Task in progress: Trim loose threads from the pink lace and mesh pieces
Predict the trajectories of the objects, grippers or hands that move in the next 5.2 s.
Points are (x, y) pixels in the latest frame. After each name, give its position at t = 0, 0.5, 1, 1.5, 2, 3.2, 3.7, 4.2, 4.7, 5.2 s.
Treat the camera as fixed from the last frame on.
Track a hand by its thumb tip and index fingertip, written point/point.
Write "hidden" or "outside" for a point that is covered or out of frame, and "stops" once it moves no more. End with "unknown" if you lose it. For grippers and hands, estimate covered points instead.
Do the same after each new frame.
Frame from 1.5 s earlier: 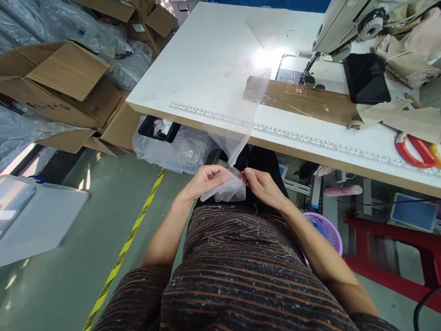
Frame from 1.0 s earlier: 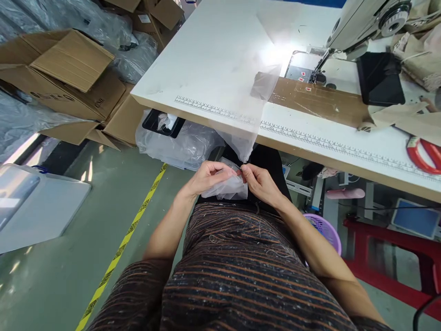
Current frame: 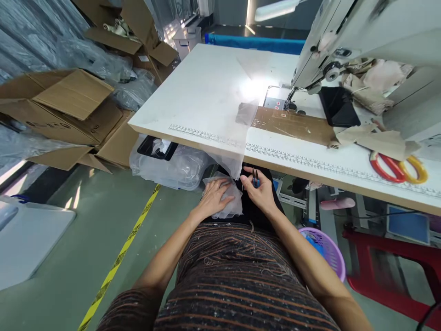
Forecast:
blue-handled thread snips: (256, 178) (247, 215) (249, 242) (240, 187) (235, 182) (255, 180) (244, 251) (241, 183) (236, 188) (243, 196)
sheer pink mesh piece: (232, 153) (222, 186) (229, 220) (229, 213) (228, 212) (230, 206) hidden hidden hidden hidden
sheer pink mesh piece: hidden hidden (233, 150) (235, 151) (235, 151) (230, 161) (233, 218) (231, 216) (231, 217) (228, 213)
left hand: (233, 197)/(233, 187) (197, 172)/(200, 162) (238, 194)/(235, 197) (235, 187)/(236, 188) (234, 187)/(234, 191) (226, 188)/(226, 177) (239, 189)/(244, 193) (237, 191)/(234, 192) (234, 190)/(231, 194) (234, 186)/(233, 189)
right hand: (240, 177)/(241, 173) (232, 217)/(236, 220) (241, 248)/(242, 251) (243, 183)/(244, 200) (236, 183)/(239, 196) (238, 179)/(239, 187) (236, 260)/(236, 265) (244, 181)/(238, 195) (238, 187)/(237, 198) (229, 201)/(237, 200)

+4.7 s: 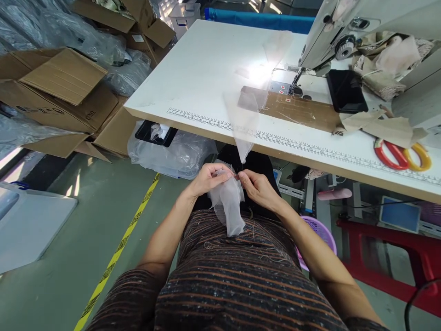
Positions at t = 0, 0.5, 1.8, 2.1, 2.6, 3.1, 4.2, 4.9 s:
blue-handled thread snips: (236, 175) (242, 183) (248, 187) (235, 167) (232, 168) (240, 179) (260, 165) (269, 176)
sheer pink mesh piece: (243, 129) (243, 129) (225, 184) (224, 184) (222, 183) (220, 182) hidden hidden
sheer pink mesh piece: hidden hidden (232, 139) (230, 134) (230, 134) (230, 134) (226, 159) (222, 162)
left hand: (234, 176)/(231, 181) (234, 173)/(233, 177) (234, 176)/(233, 171) (232, 171)/(233, 175) (230, 169)/(229, 174) (230, 171)/(228, 176) (236, 165)/(230, 169) (234, 157)/(229, 162)
right hand: (238, 173)/(237, 186) (229, 188)/(236, 188) (240, 191)/(234, 195) (239, 166)/(234, 180) (235, 167)/(236, 182) (228, 184)/(235, 186) (245, 164)/(242, 168) (251, 175)/(254, 178)

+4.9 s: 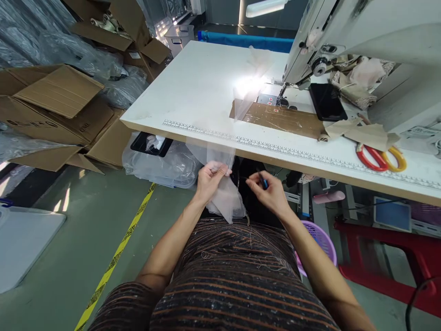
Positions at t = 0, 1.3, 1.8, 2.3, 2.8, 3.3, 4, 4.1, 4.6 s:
blue-handled thread snips: (263, 182) (254, 178) (253, 192) (232, 179) (231, 179) (239, 184) (262, 178) (259, 176) (253, 199)
sheer pink mesh piece: (217, 170) (228, 176) (227, 199) (222, 198) (221, 197) (221, 198) (230, 206) hidden hidden
sheer pink mesh piece: hidden (250, 125) (245, 142) (242, 140) (242, 140) (242, 140) (243, 140) (242, 151) (227, 193)
left hand: (228, 164)/(225, 169) (227, 186)/(216, 171) (236, 188)/(230, 190) (231, 186)/(230, 187) (231, 184)/(228, 187) (231, 184)/(229, 187) (237, 176)/(234, 178) (240, 189)/(238, 193) (236, 183)/(239, 178)
right hand: (245, 182)/(249, 185) (240, 176)/(235, 177) (239, 190)/(235, 195) (234, 177)/(234, 190) (232, 181)/(239, 195) (230, 187)/(235, 193) (246, 177)/(252, 180) (242, 177)/(249, 176) (238, 199)/(238, 203)

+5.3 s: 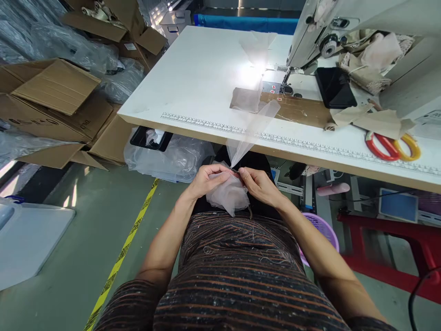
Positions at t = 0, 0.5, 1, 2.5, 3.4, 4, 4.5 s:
blue-handled thread snips: (236, 172) (233, 173) (243, 188) (253, 185) (233, 171) (261, 174) (255, 186)
sheer pink mesh piece: (249, 134) (249, 134) (249, 134) (236, 204) (229, 200) (230, 192) hidden
sheer pink mesh piece: hidden hidden hidden (233, 141) (233, 140) (233, 140) (230, 162)
left hand: (232, 176)/(233, 177) (232, 175)/(229, 180) (232, 176)/(231, 178) (237, 180)/(233, 182) (233, 178)/(232, 183) (235, 188)/(235, 176) (219, 170)/(215, 157)
right hand: (238, 171)/(244, 187) (234, 173)/(240, 186) (231, 195)/(241, 196) (244, 185)/(242, 196) (234, 174)/(241, 188) (244, 172)/(248, 168) (236, 188)/(239, 195)

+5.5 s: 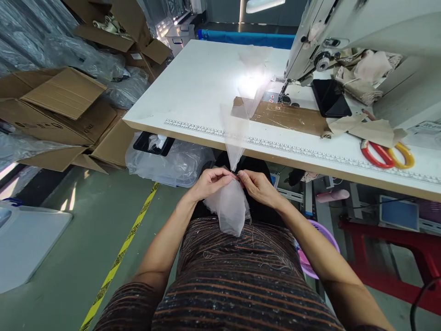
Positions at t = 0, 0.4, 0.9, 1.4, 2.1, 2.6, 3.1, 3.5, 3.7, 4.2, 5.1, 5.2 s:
blue-handled thread snips: (236, 174) (234, 173) (240, 191) (254, 171) (246, 235) (239, 177) (228, 172) (228, 172) (231, 170) (238, 175) (243, 189) (245, 196)
sheer pink mesh piece: (234, 138) (234, 138) (234, 138) (234, 138) (234, 209) (228, 199) (225, 197) (224, 198) (223, 199) stops
left hand: (235, 180)/(235, 182) (233, 178)/(233, 182) (232, 179)/(233, 182) (242, 202)/(240, 190) (232, 169)/(235, 164) (233, 180)/(227, 182) (228, 178)/(228, 182) (226, 178)/(226, 184) (225, 180)/(223, 187) (228, 183)/(224, 190) (227, 180)/(225, 188) (229, 183)/(229, 185)
right hand: (238, 173)/(242, 188) (235, 172)/(236, 185) (228, 199)/(236, 197) (238, 170)/(239, 168) (226, 248)/(237, 248) (241, 176)/(236, 189) (227, 172)/(233, 186) (231, 171)/(229, 186) (227, 175)/(224, 179) (229, 177)/(227, 182) (230, 196)/(238, 197) (230, 205)/(242, 203)

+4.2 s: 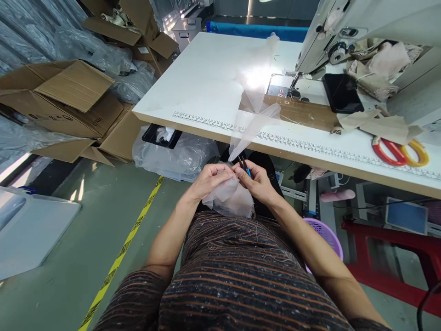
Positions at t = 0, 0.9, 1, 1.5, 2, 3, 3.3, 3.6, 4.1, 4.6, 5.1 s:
blue-handled thread snips: (245, 167) (250, 182) (251, 189) (268, 173) (264, 190) (240, 173) (239, 174) (240, 175) (264, 173) (260, 176) (253, 225)
sheer pink mesh piece: (230, 193) (225, 191) (227, 192) (235, 203) hidden hidden hidden hidden hidden hidden hidden
sheer pink mesh piece: (252, 131) (252, 131) (252, 131) (252, 146) (243, 193) (235, 192) (233, 191) (233, 191) (231, 190) (231, 192) hidden
sheer pink mesh piece: hidden hidden hidden hidden (252, 131) (245, 132) (245, 132) (245, 132) (245, 132) (242, 143) (238, 204)
left hand: (235, 176)/(230, 182) (233, 173)/(231, 181) (235, 176)/(234, 178) (249, 180)/(241, 184) (250, 176)/(250, 171) (240, 179)/(238, 181) (239, 178)/(235, 182) (240, 180)/(235, 184) (238, 194)/(241, 188) (222, 174)/(222, 161) (241, 178)/(243, 181)
right hand: (237, 169)/(233, 175) (237, 188)/(243, 190) (236, 198)/(247, 196) (251, 172)/(257, 175) (251, 188)/(247, 190) (242, 172)/(247, 187) (241, 173)/(247, 187) (239, 173)/(245, 186) (249, 172)/(251, 166) (241, 176)/(242, 184) (241, 233)/(234, 236)

